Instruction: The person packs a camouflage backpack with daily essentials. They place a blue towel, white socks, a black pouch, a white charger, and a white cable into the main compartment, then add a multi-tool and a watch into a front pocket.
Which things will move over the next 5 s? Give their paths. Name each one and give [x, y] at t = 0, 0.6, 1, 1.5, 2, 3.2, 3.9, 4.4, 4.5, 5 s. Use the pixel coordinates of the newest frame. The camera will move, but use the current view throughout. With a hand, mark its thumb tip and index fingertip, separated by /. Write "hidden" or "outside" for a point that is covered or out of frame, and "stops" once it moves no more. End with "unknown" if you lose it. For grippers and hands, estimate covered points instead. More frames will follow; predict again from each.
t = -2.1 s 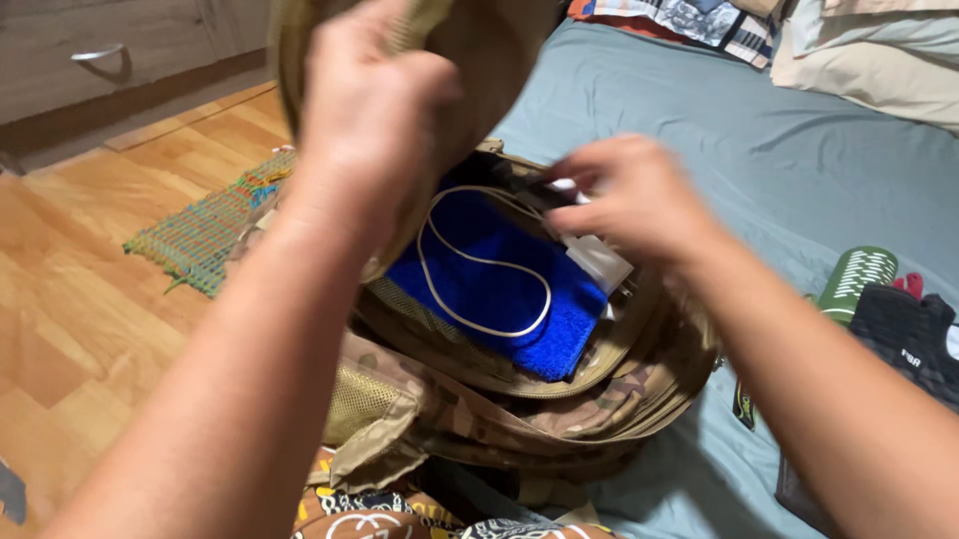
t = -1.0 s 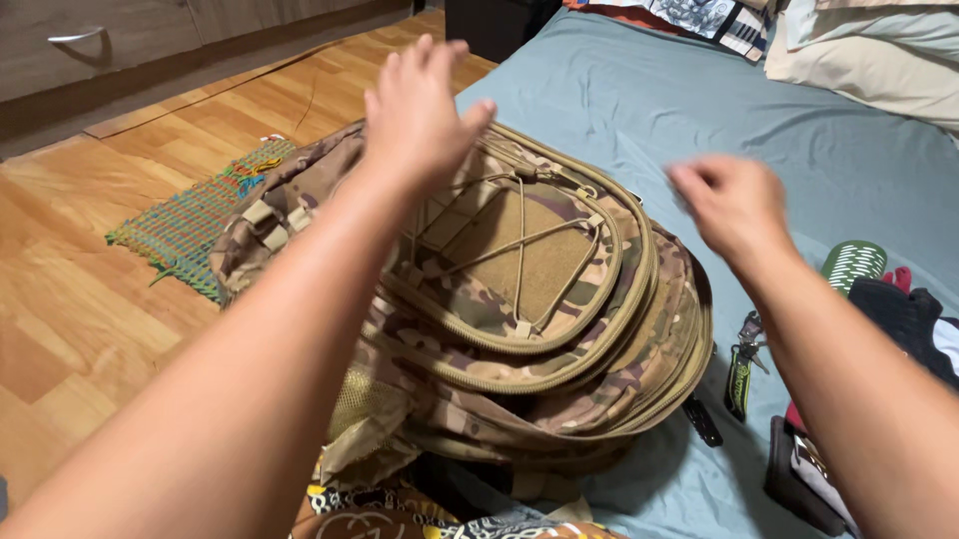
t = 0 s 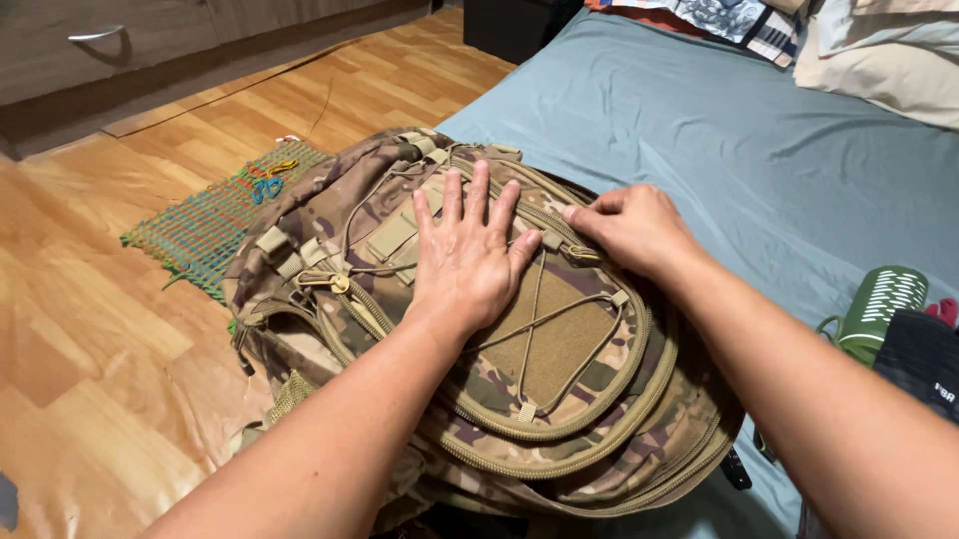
camouflage backpack: [487, 314] [480, 317] [487, 323] [485, 327] [488, 323] [510, 349] [481, 340] [488, 380] stops
white charger with cable: [631, 338] [631, 338] [631, 338] [631, 338] [631, 338] [631, 338] [631, 338] [631, 338] [622, 346] [601, 288]
left hand: [536, 234]/[510, 180] [538, 234]/[513, 182] [536, 230]/[510, 181] [536, 226]/[510, 181] [645, 423]/[610, 318] [581, 83]/[579, 55] [667, 303]/[640, 273] [437, 89]/[420, 103] [398, 50]/[384, 74] [376, 21]/[351, 65]
right hand: [569, 216]/[589, 224] [573, 209]/[578, 224] [562, 202]/[576, 238] [582, 211]/[600, 209] [623, 206]/[625, 210] [546, 279]/[555, 258] [706, 193]/[706, 168] [623, 264]/[624, 254] [606, 292]/[620, 289] [574, 285]/[598, 248]

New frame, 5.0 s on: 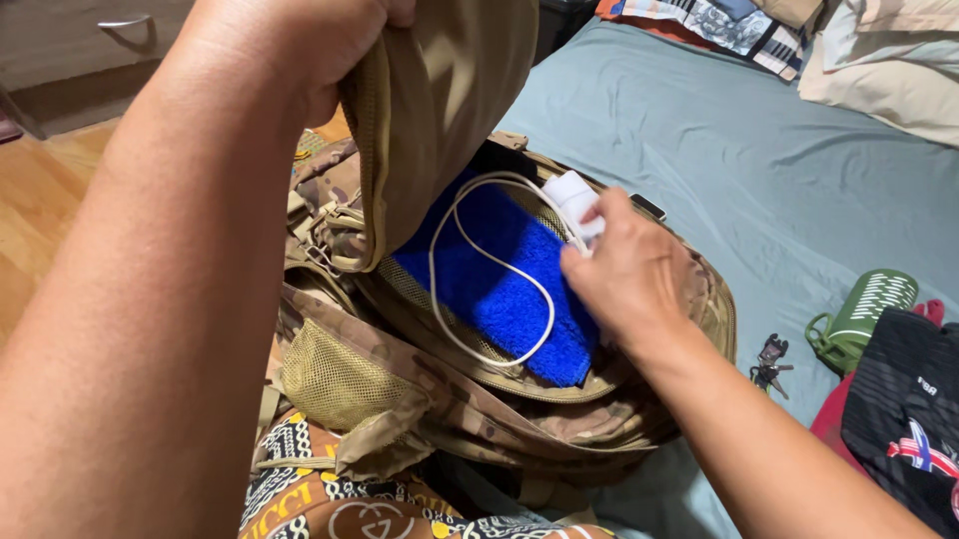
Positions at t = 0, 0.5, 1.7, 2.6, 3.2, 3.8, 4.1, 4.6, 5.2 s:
camouflage backpack: [487, 314] [488, 306] [489, 294] [493, 303] [489, 279] [485, 283] [483, 280] [488, 292] [486, 295]
white charger with cable: [581, 225] [554, 187] [794, 320] stops
left hand: outside/[373, 30] [445, 20]/[429, 57] [569, 250]/[577, 239] [576, 51]/[573, 39] [506, 186]/[479, 140] [500, 196]/[477, 156] [520, 212]/[491, 152] [582, 341]/[562, 263] [581, 394]/[557, 288]
right hand: [565, 248]/[589, 216] [560, 215]/[560, 206] [712, 275]/[709, 258] [557, 321]/[512, 279] [637, 129]/[610, 124] [512, 147]/[505, 131] [611, 290]/[593, 256] [611, 312]/[625, 259] [622, 304]/[653, 253]

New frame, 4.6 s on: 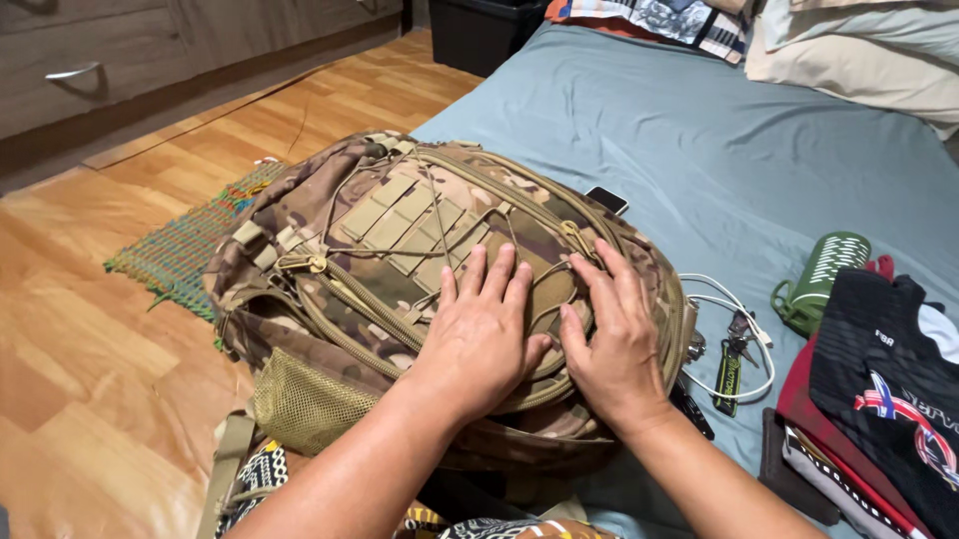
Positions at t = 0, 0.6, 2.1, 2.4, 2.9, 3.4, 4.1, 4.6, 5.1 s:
left hand: [545, 340]/[520, 265] [545, 392]/[515, 290] [585, 208]/[566, 184] [579, 224]/[568, 196] [564, 204]/[557, 193] [564, 208]/[543, 197] [449, 138]/[429, 123] [394, 141]/[364, 137] [556, 392]/[535, 265]
right hand: [570, 308]/[578, 256] [580, 300]/[605, 247] [601, 228]/[601, 241] [592, 231]/[586, 257] [586, 254]/[585, 274] [568, 252]/[581, 276] [559, 257]/[574, 280] [555, 262]/[573, 286] [586, 199]/[576, 218]

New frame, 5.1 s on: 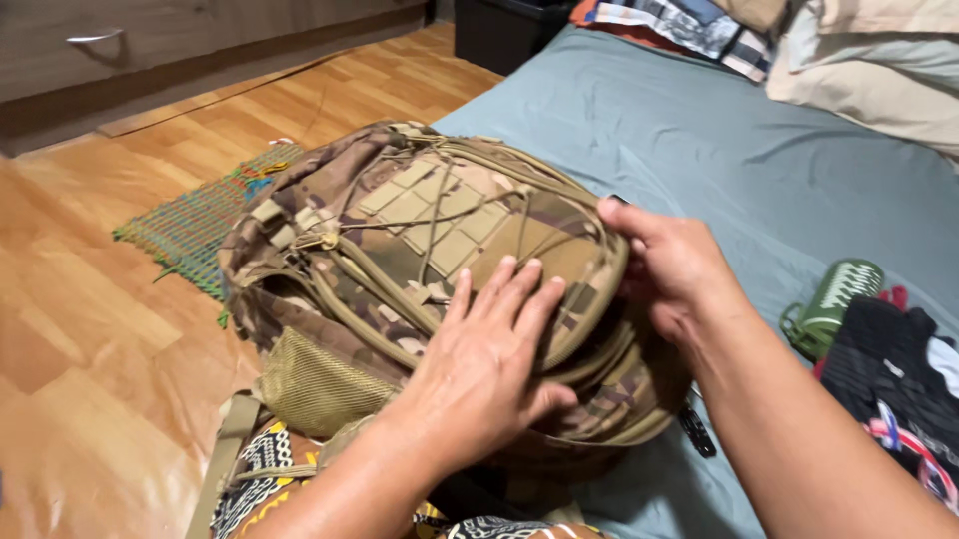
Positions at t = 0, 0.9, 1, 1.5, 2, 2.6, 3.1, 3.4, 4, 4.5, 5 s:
black folding multi-tool: hidden hidden hidden [694, 417] [694, 417] [694, 417] [694, 417] [683, 404] [692, 439] [726, 375] [739, 365]
left hand: [570, 395]/[558, 268] [298, 108]/[302, 84] [297, 121]/[295, 98] [350, 190]/[296, 164] [331, 197]/[293, 195] [328, 194]/[287, 211] [473, 212]/[430, 181] [540, 256]/[511, 189] [539, 257]/[512, 191] unknown
right hand: [607, 205]/[595, 223] [534, 316]/[533, 284] [535, 318]/[532, 287] [446, 375]/[468, 334] [451, 363]/[462, 338] [465, 363]/[476, 352] [722, 322]/[716, 319] [684, 424]/[688, 408] [678, 438]/[704, 451] [721, 372]/[719, 382] [742, 360]/[725, 359]

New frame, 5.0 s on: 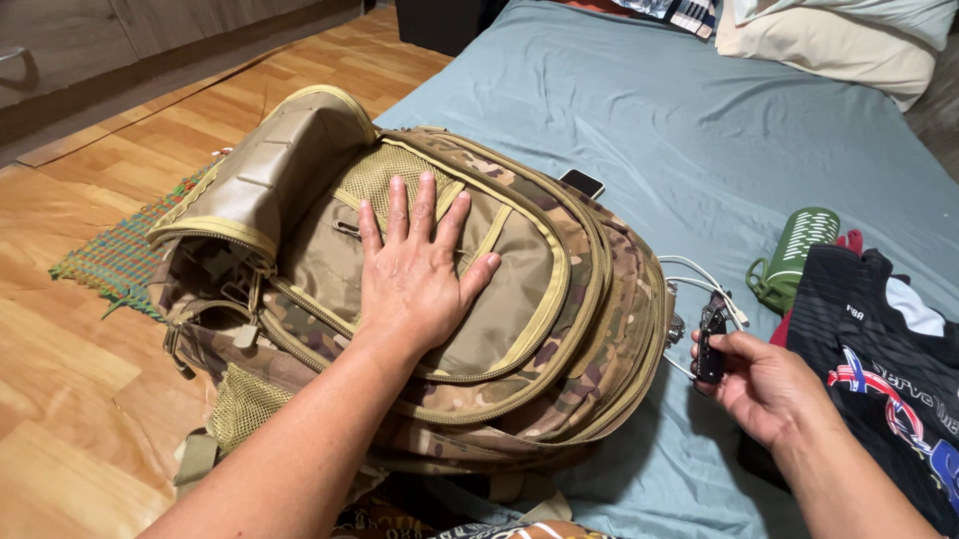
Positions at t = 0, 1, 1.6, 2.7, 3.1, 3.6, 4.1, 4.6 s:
white charger with cable: [686, 290] [686, 290] [686, 290] [686, 290] [689, 289] [699, 324] [777, 280] [454, 318]
black folding multi-tool: [710, 347] [533, 257] [441, 223] hidden hidden hidden hidden hidden
left hand: [496, 256]/[461, 190] [426, 249]/[398, 221] [421, 203]/[415, 205] [485, 239]/[442, 180] [484, 244]/[442, 183] [503, 307]/[484, 247] [560, 301]/[546, 237] [506, 205]/[523, 214]
right hand: [719, 337]/[703, 336] [566, 240]/[554, 224] [470, 208]/[458, 192] [646, 276]/[659, 281] [646, 319]/[659, 311] [660, 331]/[673, 326] [808, 272]/[827, 257] [594, 304]/[605, 206]

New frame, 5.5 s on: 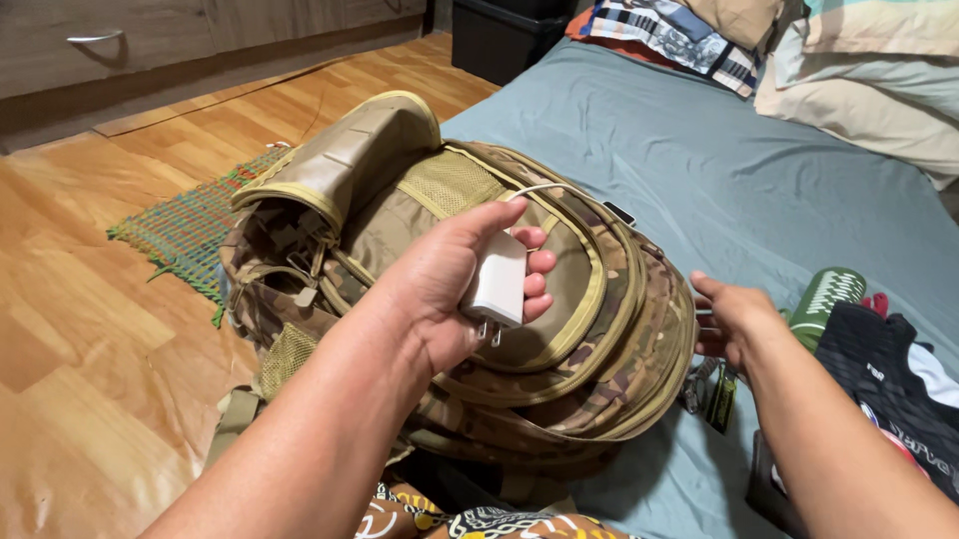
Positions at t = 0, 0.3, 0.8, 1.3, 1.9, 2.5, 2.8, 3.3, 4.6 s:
white charger with cable: [499, 280] [504, 283] [508, 278] [516, 316] [490, 259] [569, 311] [574, 329] [648, 321] [535, 261]
left hand: [519, 200]/[531, 237] [531, 210]/[536, 241] [499, 192]/[552, 249] [566, 293]/[583, 297] [521, 217]/[528, 215] [602, 287]/[601, 278] [611, 305]/[615, 307] [507, 319]/[522, 279] [483, 240]/[469, 235]
right hand: [697, 281]/[689, 297] [689, 299]/[670, 298] [732, 187]/[724, 169] [573, 267]/[550, 238] [668, 168]/[646, 191] [591, 199]/[559, 212] [560, 221]/[541, 232] [634, 266]/[613, 255] [577, 238]/[584, 222]

